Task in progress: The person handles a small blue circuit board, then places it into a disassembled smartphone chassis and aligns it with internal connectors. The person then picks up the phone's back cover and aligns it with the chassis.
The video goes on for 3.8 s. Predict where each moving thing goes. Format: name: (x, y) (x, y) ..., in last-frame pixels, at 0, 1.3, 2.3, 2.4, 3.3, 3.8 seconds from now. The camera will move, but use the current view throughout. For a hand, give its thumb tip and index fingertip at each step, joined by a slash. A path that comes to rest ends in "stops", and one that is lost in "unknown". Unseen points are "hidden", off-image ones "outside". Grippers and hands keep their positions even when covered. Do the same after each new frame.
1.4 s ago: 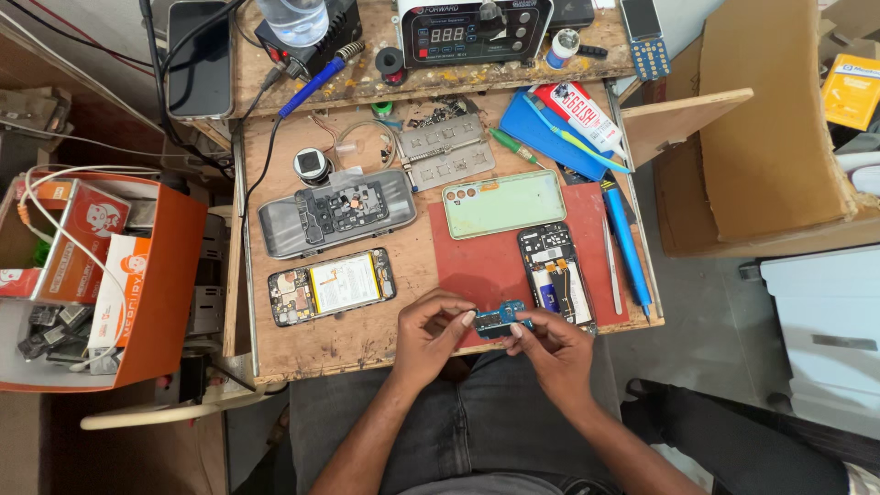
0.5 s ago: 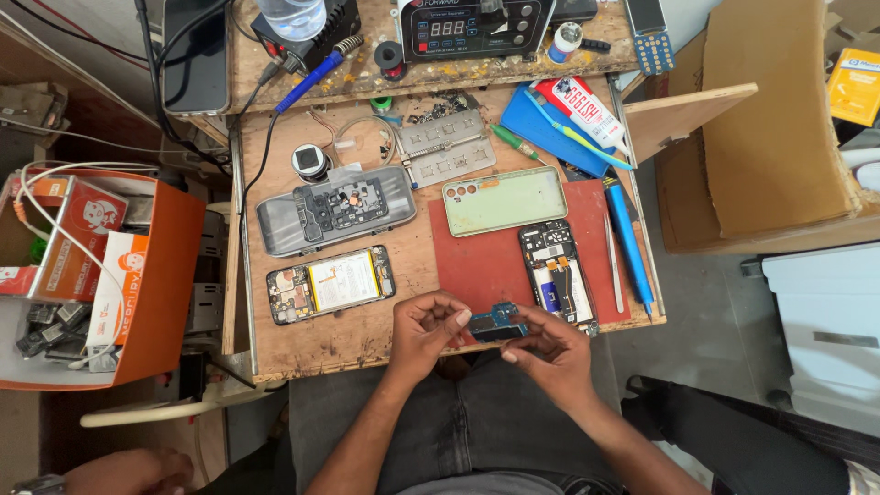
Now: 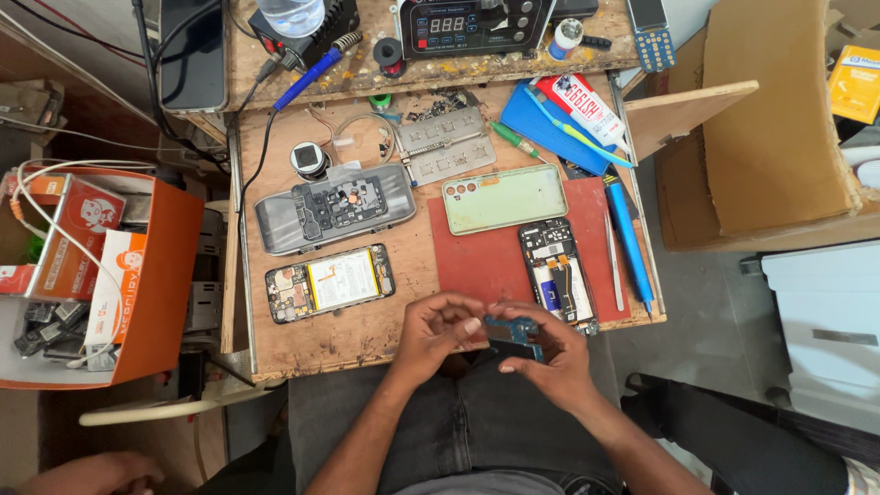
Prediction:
small blue circuit board: (512, 337) (480, 309) (490, 317) (492, 322) (480, 314) (483, 309)
left hand: (475, 322)/(480, 309) (468, 334)/(468, 282) (480, 338)/(479, 290) (485, 344)/(487, 291) (477, 345)/(478, 286) (473, 339)/(473, 285)
right hand: (497, 364)/(505, 311) (510, 322)/(508, 278) (492, 343)/(505, 295) (488, 352)/(502, 303) (492, 336)/(497, 286) (500, 328)/(501, 280)

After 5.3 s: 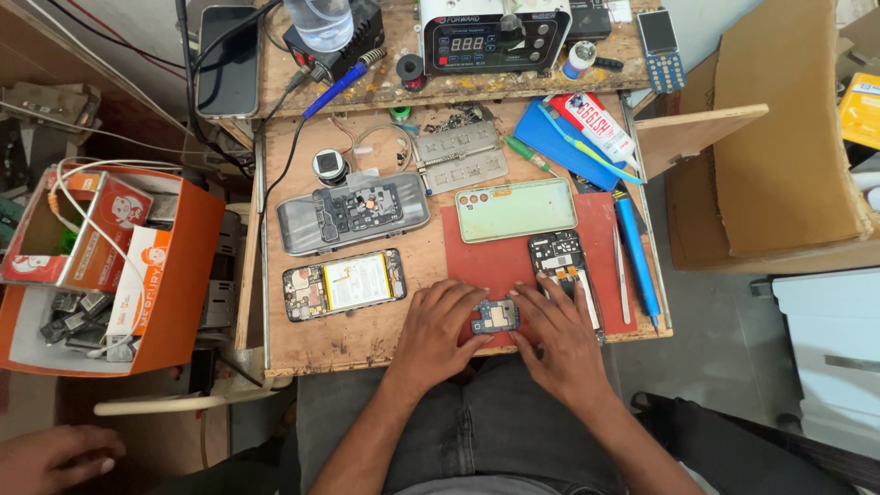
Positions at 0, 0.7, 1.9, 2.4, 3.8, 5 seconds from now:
left hand: (488, 340)/(484, 290) (498, 345)/(490, 300) (493, 341)/(490, 299) (497, 343)/(488, 311) (490, 329)/(473, 294) (490, 347)/(484, 300)
right hand: (517, 336)/(515, 292) (500, 362)/(526, 294) (511, 347)/(510, 311) (499, 373)/(506, 312) (515, 342)/(530, 287) (513, 344)/(533, 283)

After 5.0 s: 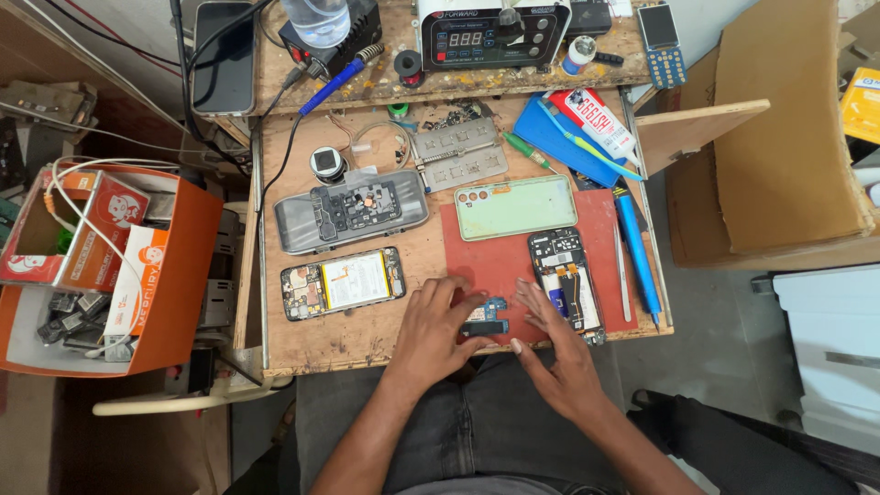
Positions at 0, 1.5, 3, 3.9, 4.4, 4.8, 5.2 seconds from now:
small blue circuit board: (484, 316) (501, 316) (510, 336) (491, 325) (275, 386) hidden hidden
left hand: (489, 345)/(483, 298) (501, 350)/(491, 304) (509, 358)/(503, 307) (500, 355)/(489, 301) (295, 389)/(247, 366) (168, 494)/(134, 463) outside/(117, 487)
right hand: (513, 342)/(532, 281) (508, 346)/(525, 282) (517, 338)/(515, 311) (515, 367)/(524, 304) (534, 340)/(524, 306) (542, 329)/(522, 312) (549, 322)/(528, 311)

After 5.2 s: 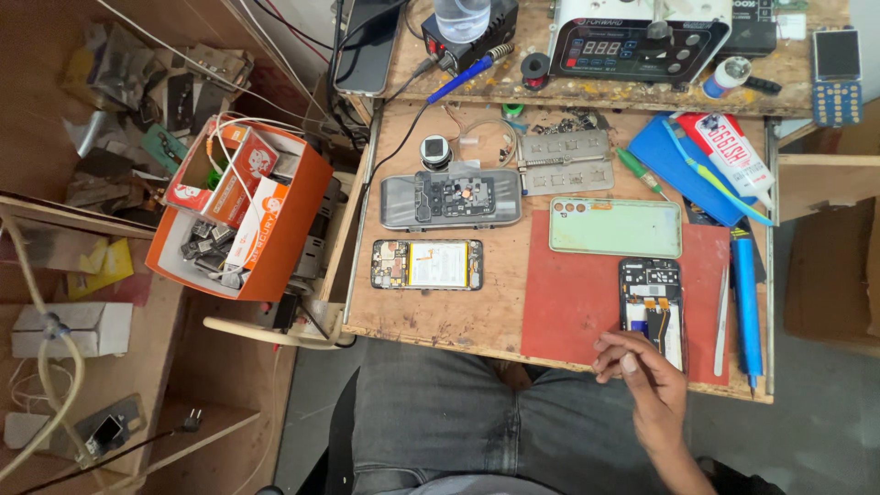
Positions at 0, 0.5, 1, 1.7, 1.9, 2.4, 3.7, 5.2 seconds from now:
small blue circuit board: hidden hidden hidden (503, 362) (586, 357) (584, 350) (590, 388) (610, 371)
left hand: (228, 421)/(209, 387) (216, 421)/(197, 385) (230, 416)/(211, 377) (496, 390)/(511, 334) (573, 380)/(594, 332) (590, 371)/(601, 334) (594, 425)/(583, 362) (600, 396)/(587, 336)
right hand: (626, 356)/(605, 339) (629, 356)/(605, 340) (618, 364)/(595, 349) (590, 395)/(582, 355) (602, 390)/(613, 331) (604, 390)/(644, 321) (599, 416)/(628, 365) (611, 408)/(643, 355)

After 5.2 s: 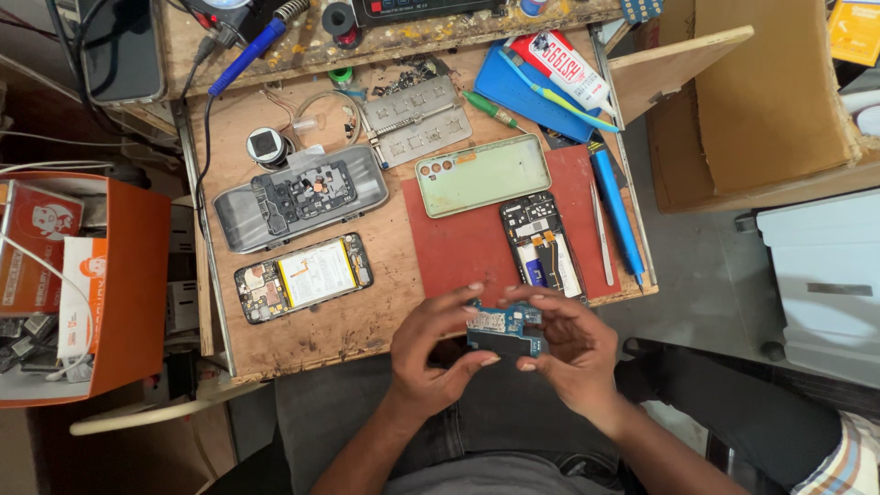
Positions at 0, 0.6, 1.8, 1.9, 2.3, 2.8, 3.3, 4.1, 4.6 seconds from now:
small blue circuit board: (505, 331) (493, 326) (495, 313) (496, 312) (487, 307) (485, 301) (485, 298) (428, 321) (506, 316)
left hand: (502, 360)/(470, 308) (470, 318)/(462, 294) (478, 318)/(466, 301) (480, 320)/(467, 304) (471, 308)/(459, 293) (475, 310)/(461, 278) (466, 310)/(460, 299) (408, 329)/(404, 335) (478, 327)/(481, 306)
right hand: (518, 365)/(532, 301) (504, 358)/(517, 303) (491, 330)/(501, 291) (490, 324)/(498, 293) (506, 307)/(497, 269) (505, 311)/(500, 268) (500, 316)/(505, 272) (448, 360)/(448, 293) (495, 337)/(504, 302)

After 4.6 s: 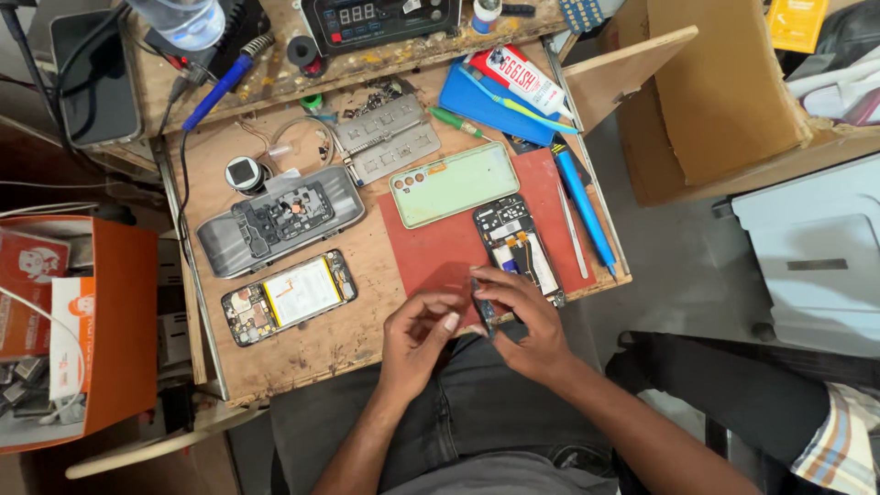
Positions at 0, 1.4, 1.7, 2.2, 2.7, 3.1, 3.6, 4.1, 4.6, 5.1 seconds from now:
small blue circuit board: (481, 305) (454, 303) (456, 303) (454, 305) (450, 311) (451, 314) (455, 312) (452, 312) (454, 306) (455, 305)
left hand: (458, 321)/(459, 301) (442, 314)/(432, 288) (444, 315)/(430, 279) (424, 306)/(422, 291) (417, 303)/(419, 297) (423, 305)/(419, 302) (426, 312)/(421, 305) (425, 313)/(422, 296) (439, 327)/(427, 290) (444, 326)/(429, 284)
right hand: (475, 327)/(477, 292) (471, 324)/(470, 277) (472, 326)/(470, 276) (471, 325)/(469, 279) (467, 332)/(463, 283) (466, 334)/(461, 288) (472, 326)/(467, 285) (469, 330)/(467, 283) (471, 327)/(471, 277) (471, 325)/(475, 271)

